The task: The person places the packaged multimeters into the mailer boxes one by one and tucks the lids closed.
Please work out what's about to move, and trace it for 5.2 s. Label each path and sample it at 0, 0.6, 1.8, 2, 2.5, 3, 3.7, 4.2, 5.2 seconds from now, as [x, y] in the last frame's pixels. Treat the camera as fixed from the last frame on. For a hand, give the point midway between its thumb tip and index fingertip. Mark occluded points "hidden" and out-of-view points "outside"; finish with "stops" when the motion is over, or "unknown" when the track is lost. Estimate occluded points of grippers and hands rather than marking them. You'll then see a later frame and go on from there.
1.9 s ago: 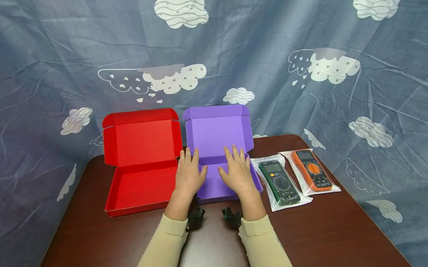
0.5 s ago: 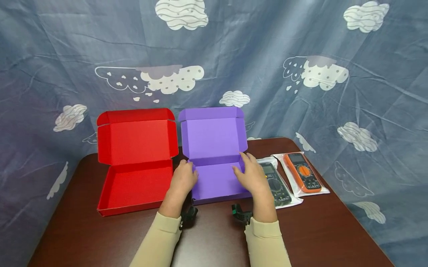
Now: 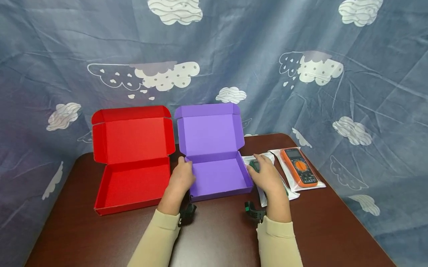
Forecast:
green multimeter in plastic bag: [267, 177] [267, 177] [268, 176] [267, 176] [267, 176] [266, 176] [269, 175] [271, 173] [277, 171]
right hand: [261, 160] [275, 167] [274, 175] [274, 175] [274, 175] [273, 175] [276, 171] [279, 170] [284, 167]

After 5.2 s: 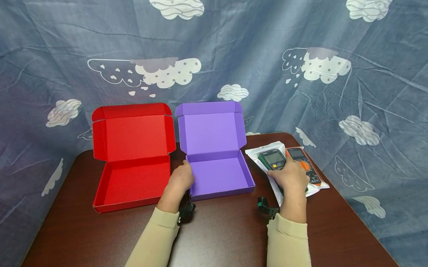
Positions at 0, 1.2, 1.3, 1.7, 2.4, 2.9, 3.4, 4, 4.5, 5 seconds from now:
green multimeter in plastic bag: [280, 170] [268, 167] [266, 168] [258, 168] [246, 167] [237, 168] [231, 170] [225, 172] [222, 173] [222, 174]
right hand: [287, 166] [274, 163] [272, 163] [265, 164] [254, 165] [244, 167] [235, 169] [228, 172] [225, 173] [224, 174]

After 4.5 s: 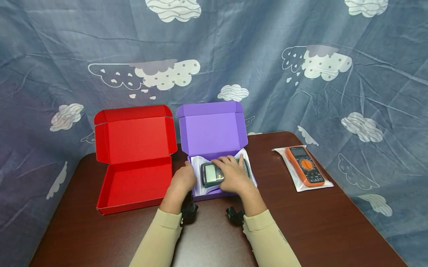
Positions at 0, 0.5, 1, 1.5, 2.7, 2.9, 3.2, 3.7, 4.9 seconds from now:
left hand: [198, 169] [197, 169] [198, 169] [198, 169] [197, 169] [197, 168] [197, 169] [197, 169] [192, 150]
right hand: [226, 173] [225, 174] [225, 175] [224, 175] [225, 177] [224, 177] [224, 178] [225, 177] [253, 150]

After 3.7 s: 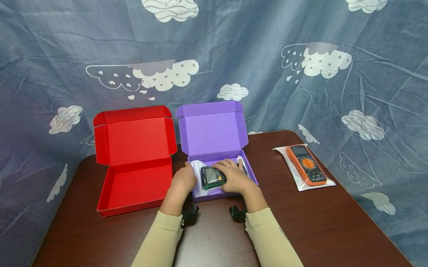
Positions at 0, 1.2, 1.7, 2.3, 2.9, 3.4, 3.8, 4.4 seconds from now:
left hand: [197, 170] [191, 151] [198, 150] [199, 150] [196, 150] stops
right hand: [225, 178] [253, 150] [250, 151] [249, 151] [250, 151] [251, 152] stops

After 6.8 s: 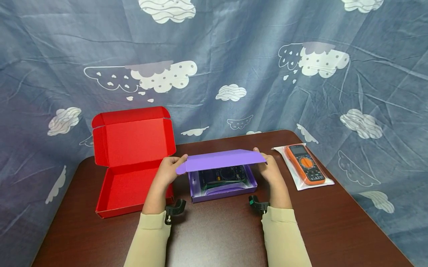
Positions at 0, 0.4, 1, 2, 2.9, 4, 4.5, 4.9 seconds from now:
left hand: [193, 165] [195, 168] [197, 170] [198, 169] [199, 167] [201, 173] [203, 189] [202, 183]
right hand: [264, 154] [262, 157] [260, 164] [267, 157] [258, 162] [258, 167] [260, 175] [258, 174]

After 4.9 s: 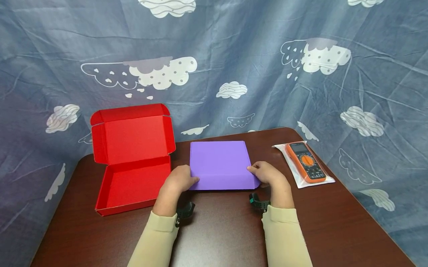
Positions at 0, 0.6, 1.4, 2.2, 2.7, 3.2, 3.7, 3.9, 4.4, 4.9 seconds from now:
left hand: [202, 182] [199, 183] [200, 171] [200, 171] [201, 173] [201, 175] [201, 175] [202, 174] [203, 173] [207, 173]
right hand: [259, 172] [261, 182] [259, 179] [259, 180] [258, 171] [256, 174] [256, 170] [256, 170] [256, 169] [260, 168]

